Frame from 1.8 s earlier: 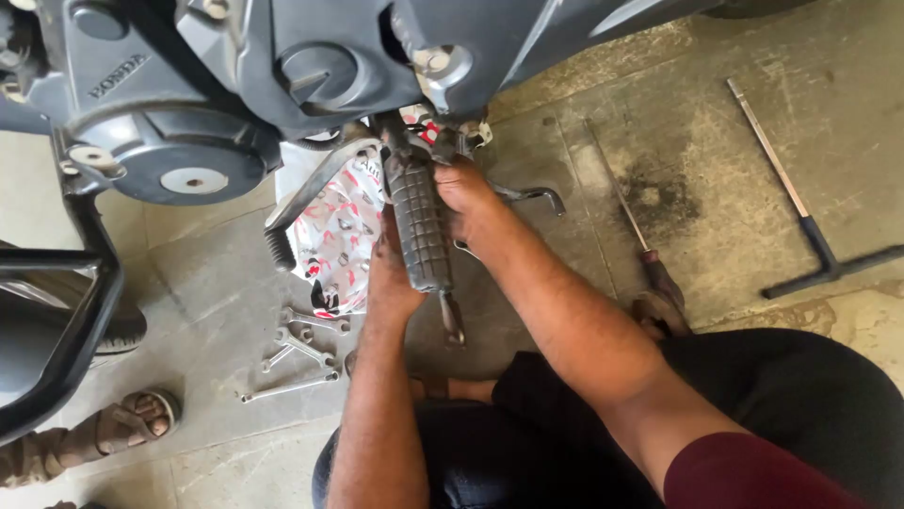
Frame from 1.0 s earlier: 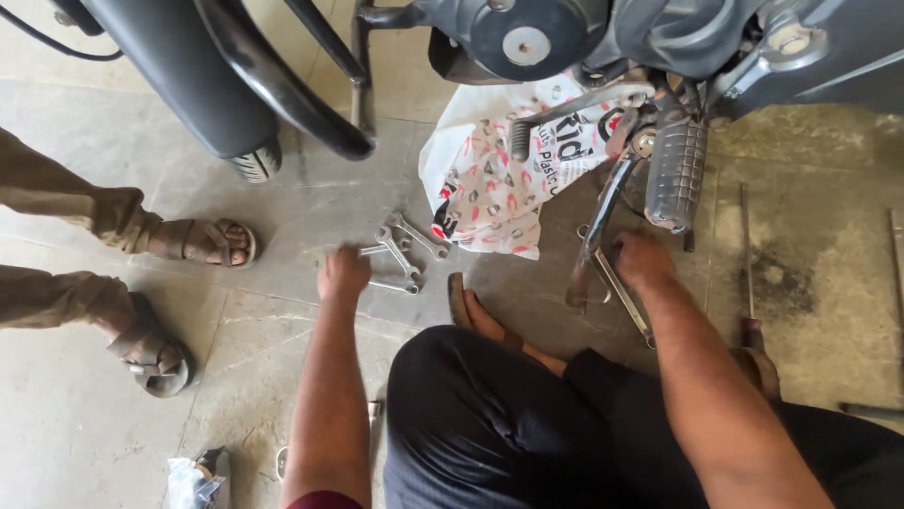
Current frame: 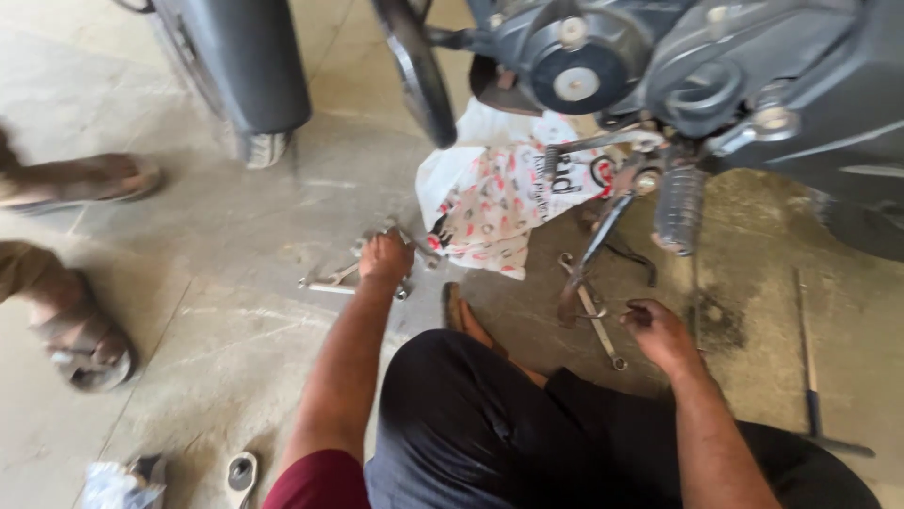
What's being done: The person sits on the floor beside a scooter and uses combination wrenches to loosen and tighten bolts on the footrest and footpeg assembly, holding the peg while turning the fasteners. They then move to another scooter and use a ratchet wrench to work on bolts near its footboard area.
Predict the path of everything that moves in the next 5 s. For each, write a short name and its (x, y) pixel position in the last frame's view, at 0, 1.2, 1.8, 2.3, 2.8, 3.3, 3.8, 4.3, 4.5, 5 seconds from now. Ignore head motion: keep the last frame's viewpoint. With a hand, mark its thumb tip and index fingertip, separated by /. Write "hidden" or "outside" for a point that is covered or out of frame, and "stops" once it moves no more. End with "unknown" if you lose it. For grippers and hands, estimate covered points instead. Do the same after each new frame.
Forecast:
silver open-ended wrench: (414, 246) (558, 288) (659, 261) (670, 221) (654, 215) (683, 207) (694, 206) (740, 247) (688, 230) (668, 226)
black metal side stand: (596, 247) (596, 247) (578, 266) (581, 262) (575, 275) (574, 254) (578, 260) (579, 257) (579, 257) (569, 260)
left hand: (404, 244)/(393, 237) (543, 275)/(546, 268) (588, 248)/(577, 231) (586, 216)/(594, 233) (575, 214)/(571, 233) (589, 213)/(586, 234) (592, 218)/(592, 247) (593, 220)/(591, 246) (590, 217)/(589, 244) (579, 223)/(578, 245)
right hand: (624, 319)/(630, 306) (644, 333)/(637, 316) (645, 265)/(641, 269) (640, 224)/(634, 223) (616, 215)/(604, 226) (647, 204)/(640, 217) (655, 208)/(658, 205) (712, 233)/(693, 245) (654, 246)/(646, 242) (637, 238)/(630, 237)

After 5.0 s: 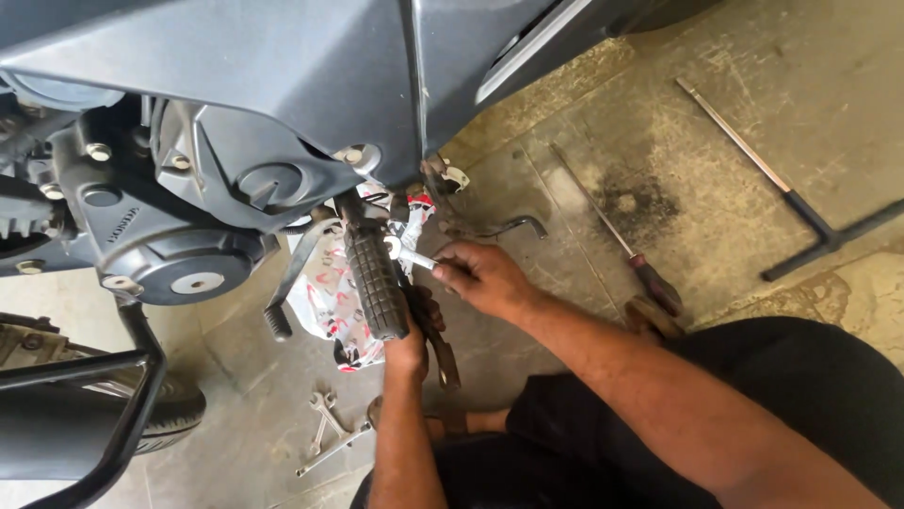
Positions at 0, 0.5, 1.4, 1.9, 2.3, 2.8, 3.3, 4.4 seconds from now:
silver open-ended wrench: (428, 263) (414, 270) (419, 257) (416, 236) (419, 277) (414, 308) (432, 292) hidden
black metal side stand: (425, 320) (431, 321) (427, 322) (422, 319) (428, 325) (439, 342) (446, 332) (414, 271)
left hand: (399, 289)/(425, 295) (393, 292)/(427, 305) (394, 289)/(419, 300) (388, 290)/(423, 311) (398, 292)/(430, 310) (406, 302)/(433, 305) (425, 297)/(434, 298) (409, 266)/(392, 243)
right hand: (436, 274)/(436, 271) (415, 275)/(413, 278) (405, 242)/(449, 271) (407, 240)/(454, 250) (418, 272)/(429, 280) (398, 279)/(412, 293) (413, 262)/(426, 299) (538, 196)/(541, 207)

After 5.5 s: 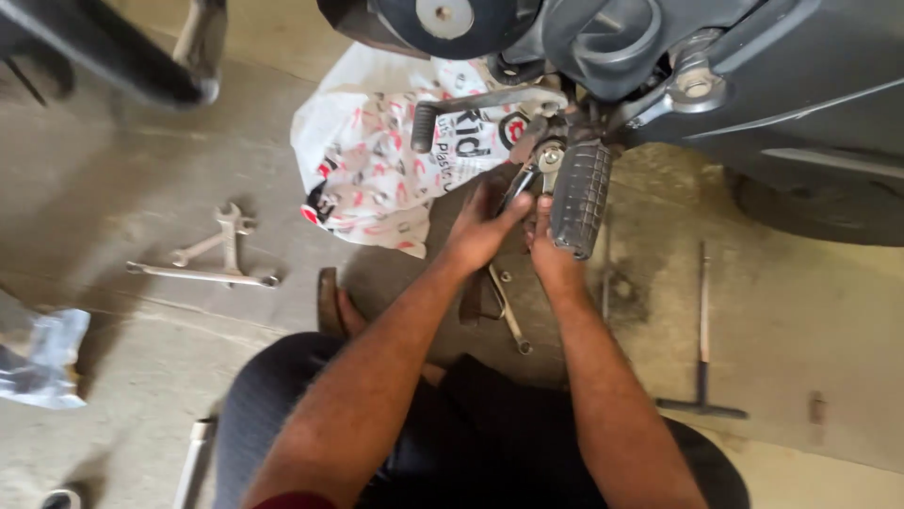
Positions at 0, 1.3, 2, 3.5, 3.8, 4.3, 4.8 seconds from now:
silver open-ended wrench: (545, 195) (575, 200) (572, 197) (567, 193) (574, 192) (587, 191) (596, 173)
silver pivot bolt: (551, 157) (576, 156) (574, 153) stops
left hand: (525, 202)/(509, 186) (511, 209)/(495, 229) (509, 204)/(494, 229) (510, 202)/(493, 218) (506, 209)/(495, 219) (508, 203)/(499, 212) (505, 201)/(497, 213)
right hand: (542, 197)/(539, 203) (566, 181)/(560, 217) (575, 188)/(552, 219) (572, 179)/(556, 207) (652, 147)/(638, 144) (580, 180)/(578, 207) (594, 215)/(620, 192)

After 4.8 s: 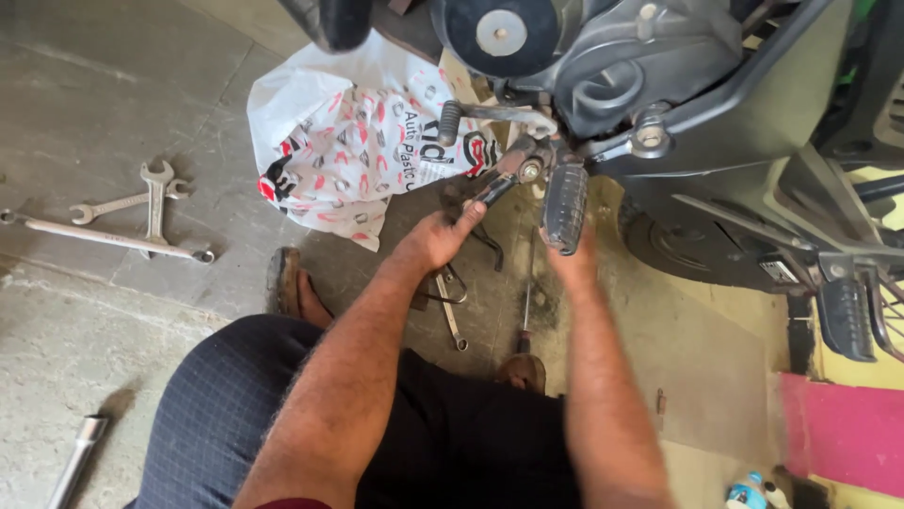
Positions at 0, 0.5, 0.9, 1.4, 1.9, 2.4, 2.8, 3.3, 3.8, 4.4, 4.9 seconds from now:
silver open-ended wrench: (544, 194) (504, 214) (488, 203) (544, 202) (502, 218) (526, 209) (521, 208) (514, 206) (504, 209) (488, 214) (508, 221)
black metal side stand: (472, 209) (467, 209) (455, 214) (461, 225) stops
left hand: (481, 203)/(457, 216) (479, 203)/(464, 225) (470, 200)/(472, 231) (478, 196)/(462, 219) (470, 190)/(465, 241) (474, 187)/(457, 214) (473, 186)/(453, 194) (471, 186)/(455, 210) (472, 186)/(456, 198) (468, 189)/(469, 226) (469, 186)/(465, 229)
right hand: (540, 228)/(559, 212) (525, 194)/(498, 216) (511, 185)/(471, 195) (538, 204)/(544, 197) (520, 197)/(499, 209) (531, 193)/(529, 201) (539, 226)/(545, 215) (520, 192)/(500, 209) (530, 233)/(543, 220) (518, 184)/(477, 196) (519, 189)/(501, 219)

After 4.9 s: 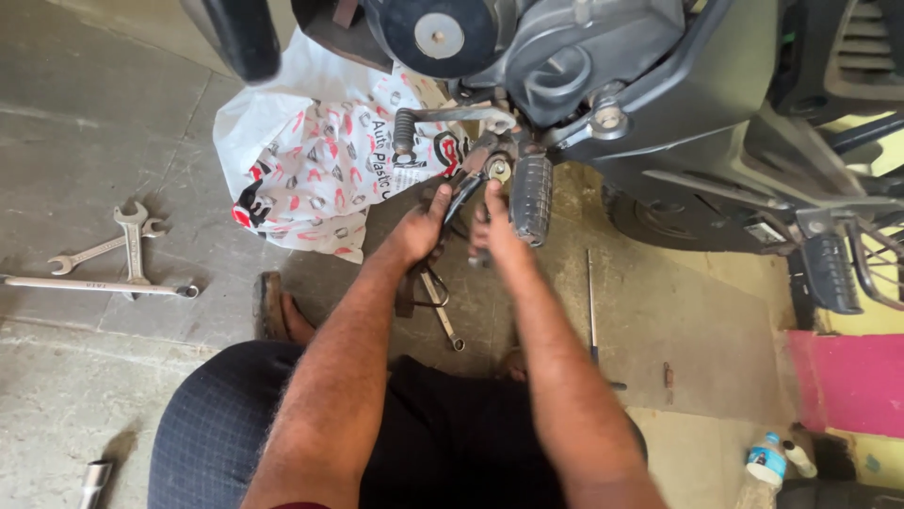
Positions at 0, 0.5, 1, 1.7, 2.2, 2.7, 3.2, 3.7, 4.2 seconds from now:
silver open-ended wrench: (489, 212) (475, 207) (460, 202) (518, 181) (478, 210) (491, 211) (513, 184) (493, 211) (513, 173)
left hand: (445, 182)/(448, 225) (448, 180)/(445, 221) (447, 194)/(444, 230) (450, 185)/(447, 221) (449, 181)/(455, 226) (449, 182)/(448, 217) (446, 184)/(439, 205) (448, 181)/(446, 214) (448, 182)/(442, 215)
right hand: (495, 179)/(481, 211) (512, 219)/(520, 208) (492, 175)/(448, 189) (506, 190)/(519, 199) (500, 176)/(472, 203) (495, 178)/(484, 209) (512, 219)/(526, 199) (497, 180)/(490, 211) (515, 215)/(526, 196)

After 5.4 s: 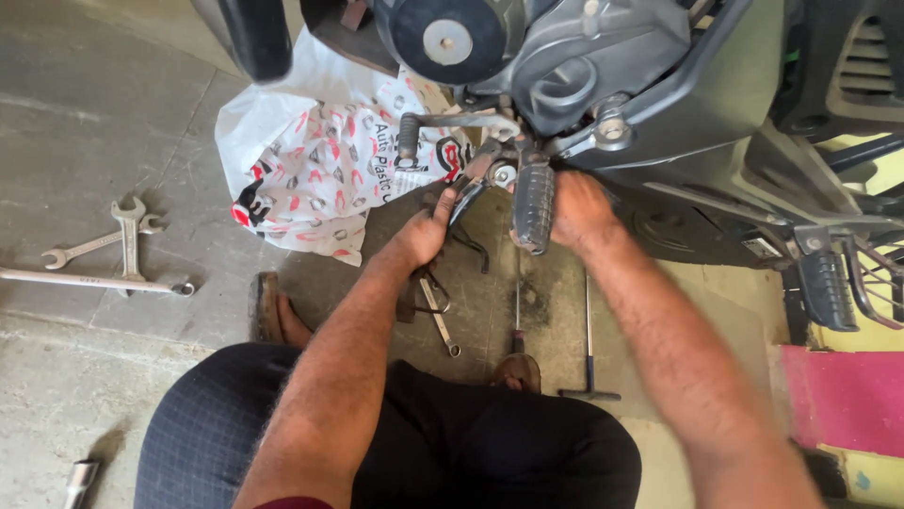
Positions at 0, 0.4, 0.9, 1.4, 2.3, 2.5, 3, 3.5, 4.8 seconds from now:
silver open-ended wrench: (514, 181) (493, 219) (513, 183) (495, 220) (505, 208) (484, 214) (513, 181) (494, 217) (460, 214)
left hand: (450, 189)/(439, 215) (450, 188)/(444, 225) (451, 189)/(447, 215) (451, 186)/(447, 230) (450, 187)/(443, 231) (451, 185)/(447, 236) (450, 190)/(447, 221) (451, 188)/(448, 230) (456, 215)/(455, 244)
right hand: (519, 226)/(521, 197) (498, 188)/(490, 212) (512, 230)/(519, 210) (502, 196)/(493, 217) (501, 198)/(501, 206) (495, 184)/(480, 212) (510, 216)/(524, 195) (504, 185)/(492, 212) (493, 185)/(449, 202)

